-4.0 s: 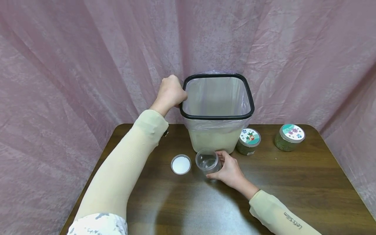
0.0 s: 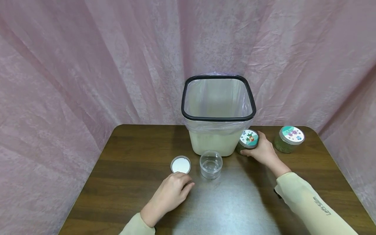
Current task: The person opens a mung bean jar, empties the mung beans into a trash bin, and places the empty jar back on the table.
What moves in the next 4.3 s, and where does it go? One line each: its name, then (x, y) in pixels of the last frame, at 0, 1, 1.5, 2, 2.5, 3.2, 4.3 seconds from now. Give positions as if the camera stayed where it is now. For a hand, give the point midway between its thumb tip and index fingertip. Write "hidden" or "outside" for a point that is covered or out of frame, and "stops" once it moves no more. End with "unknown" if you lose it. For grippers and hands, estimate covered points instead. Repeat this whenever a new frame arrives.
clear jar of mung beans: (247, 145) (259, 149) (251, 156) (238, 160) (235, 163) stops
jar lid with cartoon label: (249, 138) (261, 141) (248, 147) (232, 154) (224, 159) stops
left hand: (191, 183) (191, 173) (191, 159) (208, 149) (228, 157) (227, 157) (223, 157)
right hand: (248, 140) (259, 144) (249, 153) (235, 159) (229, 163) stops

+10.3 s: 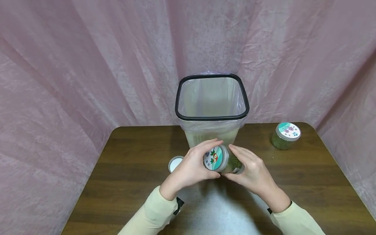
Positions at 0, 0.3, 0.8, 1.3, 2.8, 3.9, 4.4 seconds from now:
clear jar of mung beans: (228, 161) (228, 160) (230, 159) (232, 155) (240, 150) (248, 144) (264, 131)
jar lid with cartoon label: (213, 158) (213, 156) (209, 155) (182, 148) (159, 166) stops
left hand: (219, 157) (217, 154) (214, 153) (184, 146) (157, 167) (153, 146) (162, 113)
right hand: (225, 160) (224, 160) (226, 160) (233, 156) (240, 154) (249, 149) (263, 137)

